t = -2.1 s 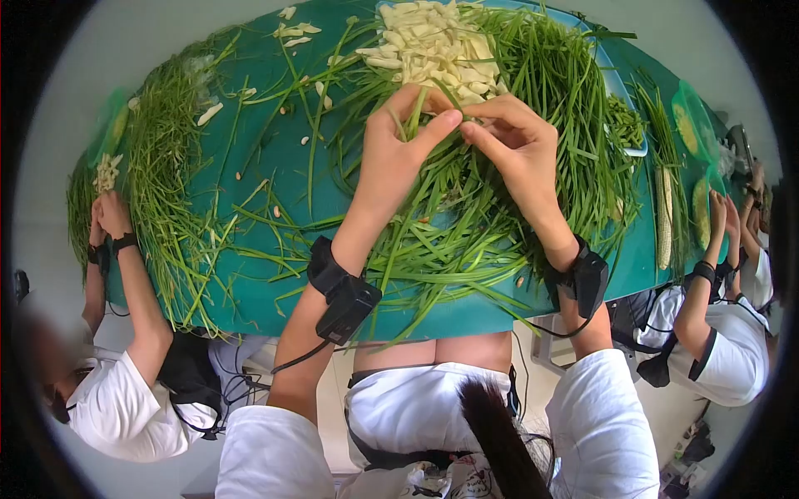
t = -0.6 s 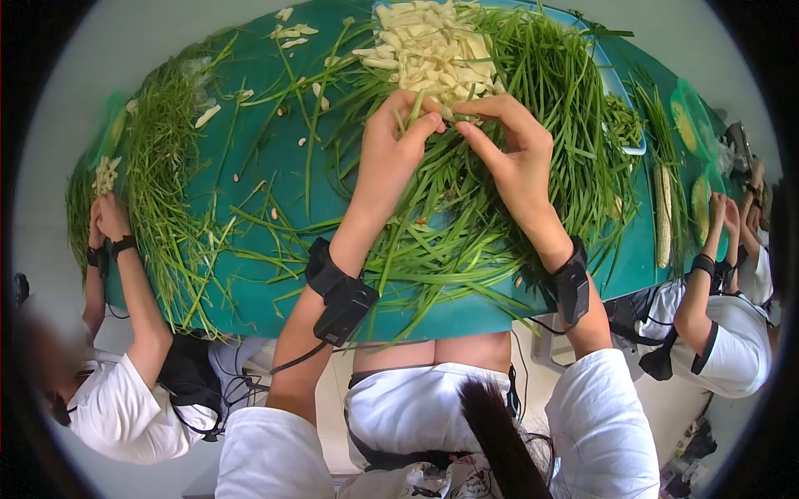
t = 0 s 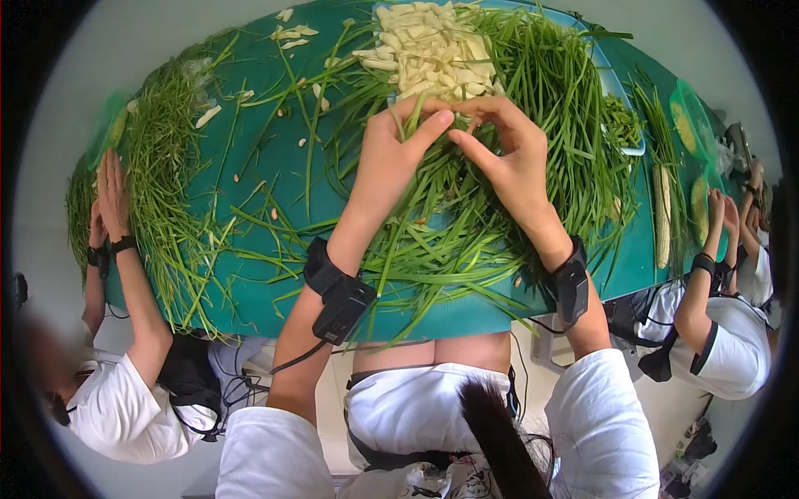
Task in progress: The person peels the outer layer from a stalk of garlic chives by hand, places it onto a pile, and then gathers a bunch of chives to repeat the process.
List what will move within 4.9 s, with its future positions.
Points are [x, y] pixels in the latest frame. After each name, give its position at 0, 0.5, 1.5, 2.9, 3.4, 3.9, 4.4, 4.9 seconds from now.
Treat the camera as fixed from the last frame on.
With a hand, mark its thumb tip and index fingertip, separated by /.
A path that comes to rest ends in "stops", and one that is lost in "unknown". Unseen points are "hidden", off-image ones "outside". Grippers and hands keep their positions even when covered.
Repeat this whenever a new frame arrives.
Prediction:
green garlic chive stalk: [418, 107] [425, 109] [420, 103] [432, 98] [435, 98] [436, 101] [425, 104] [433, 103]
left hand: [448, 116]/[451, 118] [450, 119]/[449, 126] [437, 112]/[430, 110] [425, 99]/[418, 102] [432, 101]/[424, 103] [438, 106]/[428, 107] [448, 118]/[439, 116] [415, 98]/[427, 99]
right hand: [455, 133]/[466, 111] [454, 136]/[476, 133] [460, 134]/[468, 121] [478, 122]/[485, 116] [478, 122]/[485, 115] unknown

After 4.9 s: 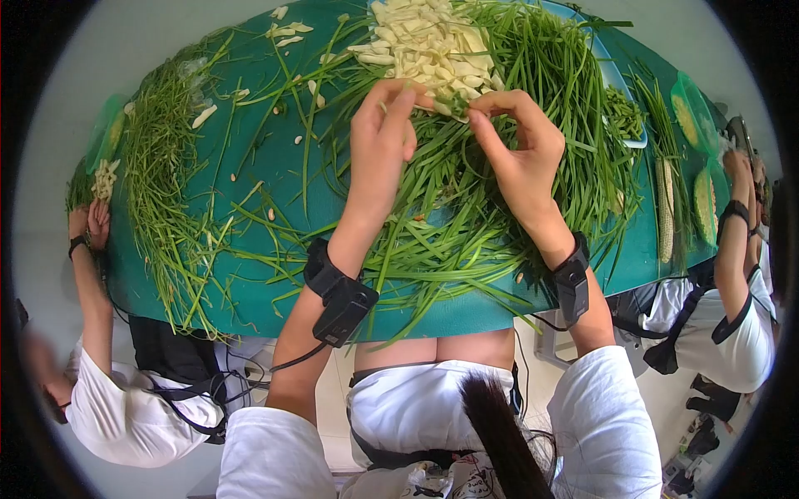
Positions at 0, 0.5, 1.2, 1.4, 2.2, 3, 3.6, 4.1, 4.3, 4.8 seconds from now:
green garlic chive stalk: [431, 96] [430, 100] [427, 100] [424, 104] [437, 112] [415, 105] [438, 113] [446, 112] [417, 111] [410, 114]
left hand: [412, 91]/[425, 91] [421, 92]/[430, 90] [453, 114]/[452, 101] [455, 118]/[451, 106] [454, 119]/[448, 112] [447, 110]/[439, 109] [455, 122]/[448, 116] [427, 98]/[440, 101] [404, 88]/[419, 94] [432, 101]/[432, 103]
right hand: [477, 117]/[482, 108] [480, 115]/[486, 105] [469, 118]/[472, 90] [470, 120]/[470, 94] [484, 108]/[489, 104] [567, 77]/[562, 76] [471, 116]/[480, 110] [489, 118]/[491, 97] [528, 124]/[539, 105] [439, 53]/outside

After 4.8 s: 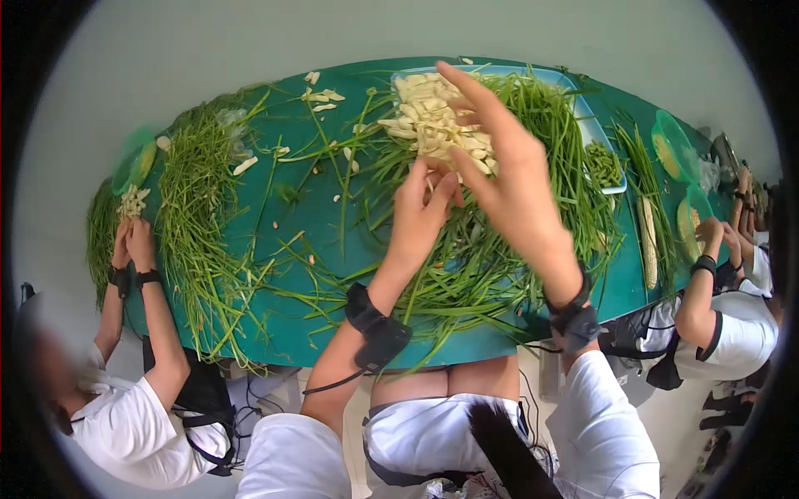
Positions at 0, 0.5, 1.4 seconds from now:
green garlic chive stalk: [433, 185] [430, 191] [431, 209]
left hand: [449, 175]/[450, 176] [402, 156]/[437, 159] [384, 163]/[439, 150]
right hand: [460, 148]/[449, 90] [456, 170]/[449, 161] [429, 197]/[435, 186]

